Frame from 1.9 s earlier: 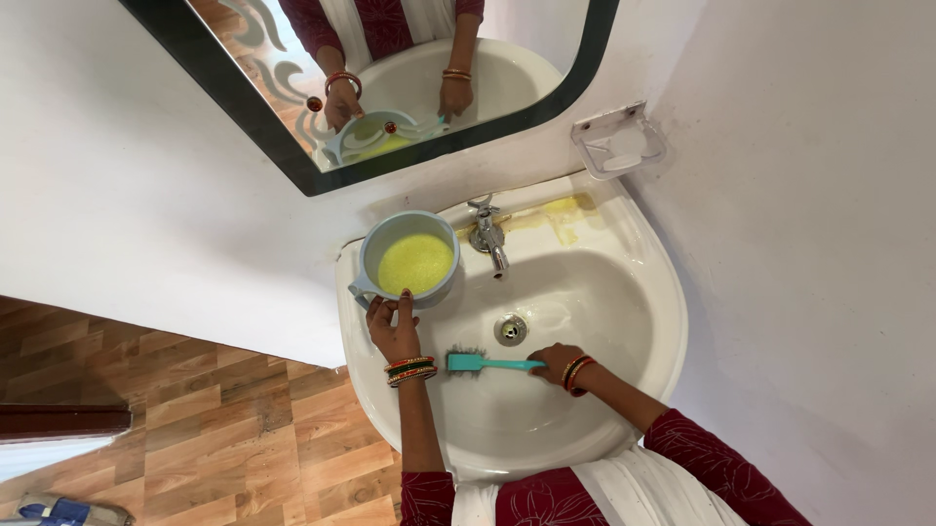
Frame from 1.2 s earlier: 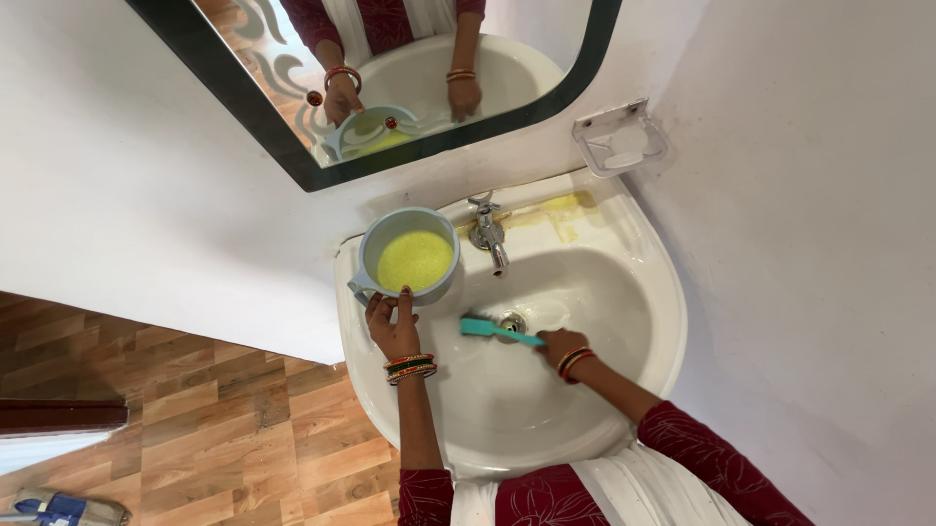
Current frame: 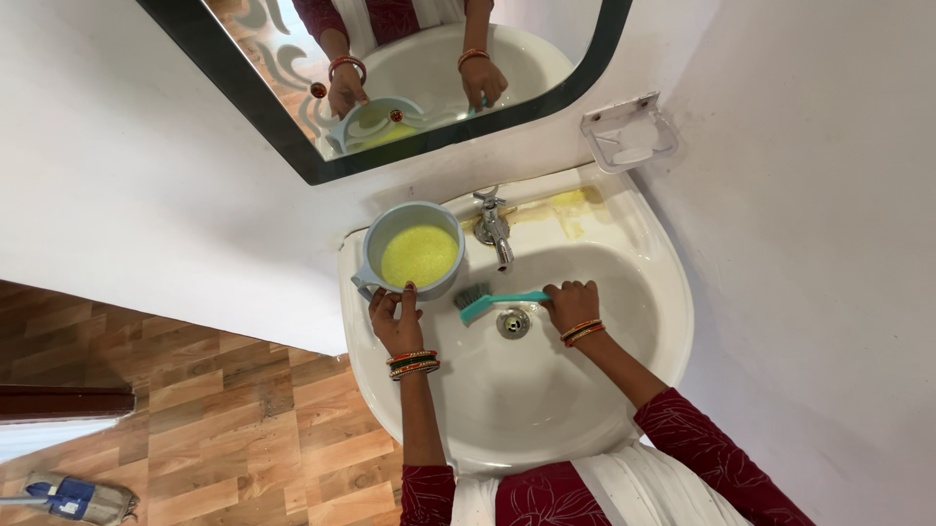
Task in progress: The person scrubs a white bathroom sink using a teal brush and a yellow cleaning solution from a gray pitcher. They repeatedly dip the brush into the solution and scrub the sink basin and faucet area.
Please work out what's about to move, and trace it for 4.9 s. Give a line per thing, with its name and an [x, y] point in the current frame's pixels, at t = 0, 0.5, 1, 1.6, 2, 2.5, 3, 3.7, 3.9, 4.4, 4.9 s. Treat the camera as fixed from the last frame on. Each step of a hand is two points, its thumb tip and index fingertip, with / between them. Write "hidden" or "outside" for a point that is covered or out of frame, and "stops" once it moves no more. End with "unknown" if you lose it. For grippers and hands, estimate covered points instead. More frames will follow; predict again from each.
teal scrub brush: [505, 298] [560, 277] [526, 299] [532, 286] [528, 295] [582, 275] [508, 305] [555, 294] [522, 315] [546, 317] [496, 342]
right hand: [542, 300]/[550, 298] [598, 286]/[606, 275] [562, 306]/[572, 300] [569, 292]/[581, 289] [564, 302]/[574, 297] [622, 286]/[633, 276] [544, 312]/[555, 306] [586, 298]/[599, 282] [551, 319]/[560, 310] [576, 324]/[584, 323] [530, 355]/[523, 344]

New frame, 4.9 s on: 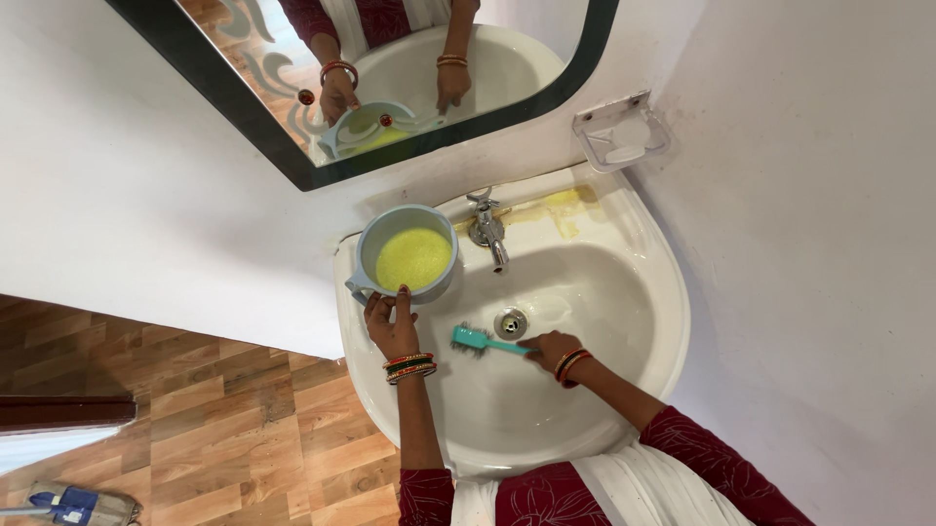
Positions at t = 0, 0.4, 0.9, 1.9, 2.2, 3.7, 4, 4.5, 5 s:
teal scrub brush: [493, 343] [541, 322] [521, 340] [562, 326] [557, 328] [534, 321] [499, 358] [532, 318] [505, 351]
right hand: [528, 356]/[520, 345] [576, 331]/[569, 323] [555, 354]/[546, 343] [600, 333]/[587, 326] [594, 339]/[582, 329] [566, 335]/[558, 327] [536, 366]/[526, 357] [566, 329]/[558, 320] [545, 357]/[532, 348]

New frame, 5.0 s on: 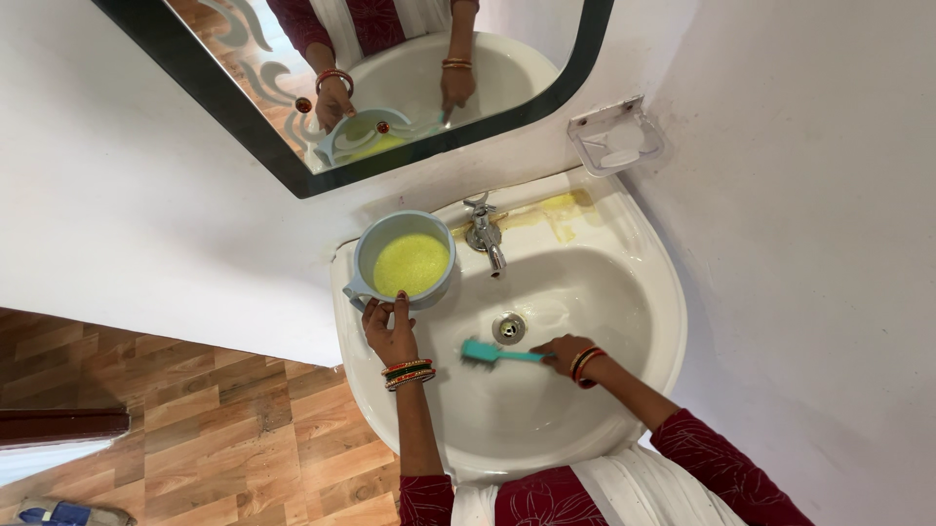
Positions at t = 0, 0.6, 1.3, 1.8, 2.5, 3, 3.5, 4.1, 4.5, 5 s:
teal scrub brush: [503, 355] [494, 356] [517, 331] [516, 333] [521, 326] [522, 335] [515, 332] [546, 316] [528, 355] [556, 327]
right hand: [543, 360]/[531, 352] [530, 371]/[520, 357] [548, 345]/[543, 334] [549, 347]/[544, 335] [554, 343]/[554, 332] [552, 348]/[551, 335] [546, 348]/[548, 342] [581, 330]/[582, 326] [563, 363]/[559, 356] [590, 339]/[591, 336]

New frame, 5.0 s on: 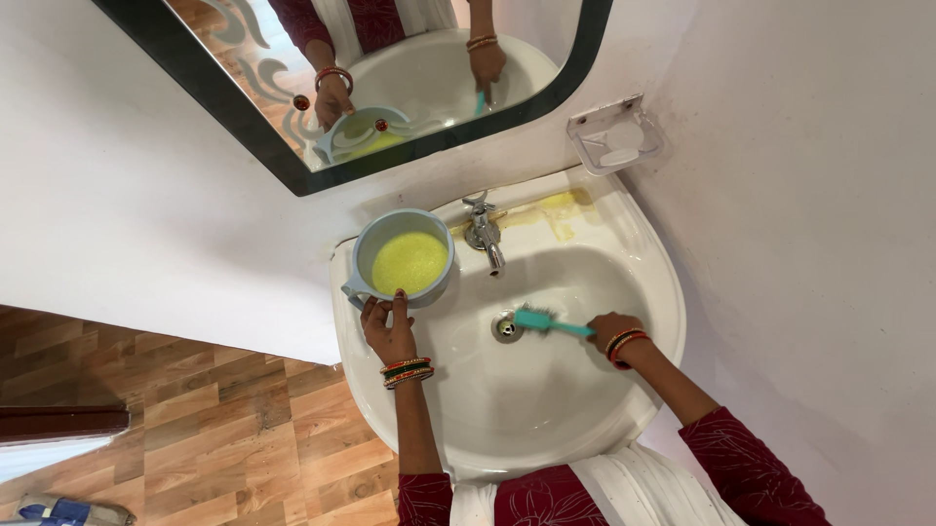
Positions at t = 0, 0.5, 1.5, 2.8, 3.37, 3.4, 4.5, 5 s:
teal scrub brush: [554, 326] [554, 329] [559, 314] [532, 322] [527, 339] [528, 337] [539, 315] [513, 352]
right hand: [589, 338]/[589, 335] [592, 338]/[590, 335] [594, 329]/[593, 320] [564, 338]/[571, 337] [563, 350]/[564, 341] [564, 349]/[566, 339] [573, 324]/[581, 322] [549, 362]/[545, 351]

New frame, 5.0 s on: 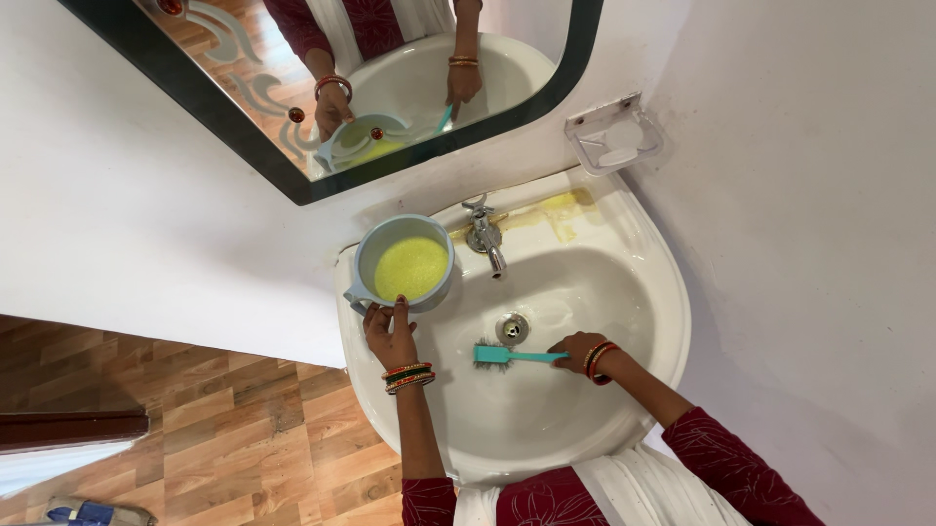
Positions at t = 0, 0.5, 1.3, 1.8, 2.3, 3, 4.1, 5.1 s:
teal scrub brush: [518, 355] [551, 316] [535, 331] [510, 373] [558, 315] [530, 354] [554, 317] [537, 327]
right hand: [554, 364]/[550, 353] [587, 328]/[585, 319] [568, 343]/[567, 335] [548, 379]/[541, 370] [593, 328]/[593, 319] [566, 363]/[560, 355] [588, 332]/[593, 331] [569, 343]/[572, 337]

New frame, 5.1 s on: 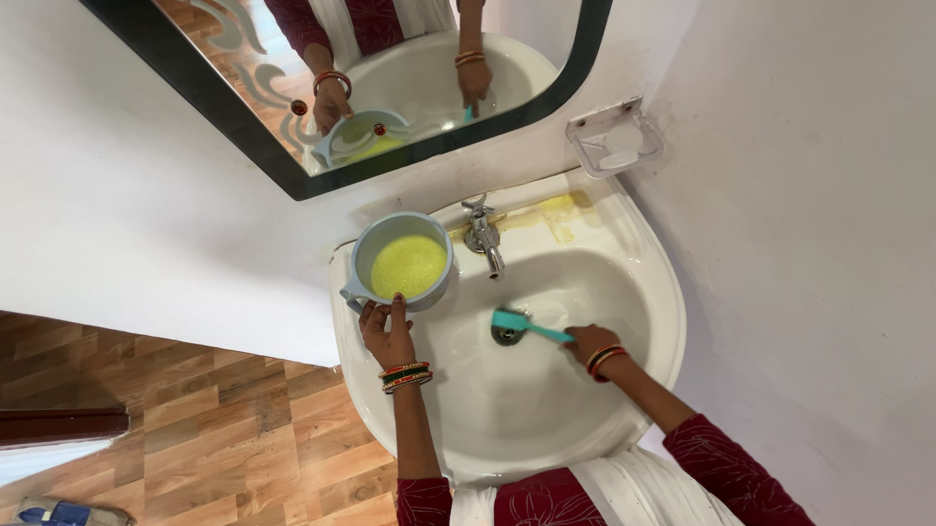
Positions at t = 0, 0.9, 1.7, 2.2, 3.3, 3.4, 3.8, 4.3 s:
teal scrub brush: [532, 327] [506, 346] [503, 344] [528, 329] [530, 329] [523, 332] [519, 351] [526, 341]
right hand: [564, 343]/[567, 337] [539, 360]/[539, 351] [535, 360]/[537, 348] [559, 343]/[563, 334] [562, 342]/[567, 336] [552, 348]/[557, 340] [554, 361]/[552, 356] [560, 355]/[562, 347]

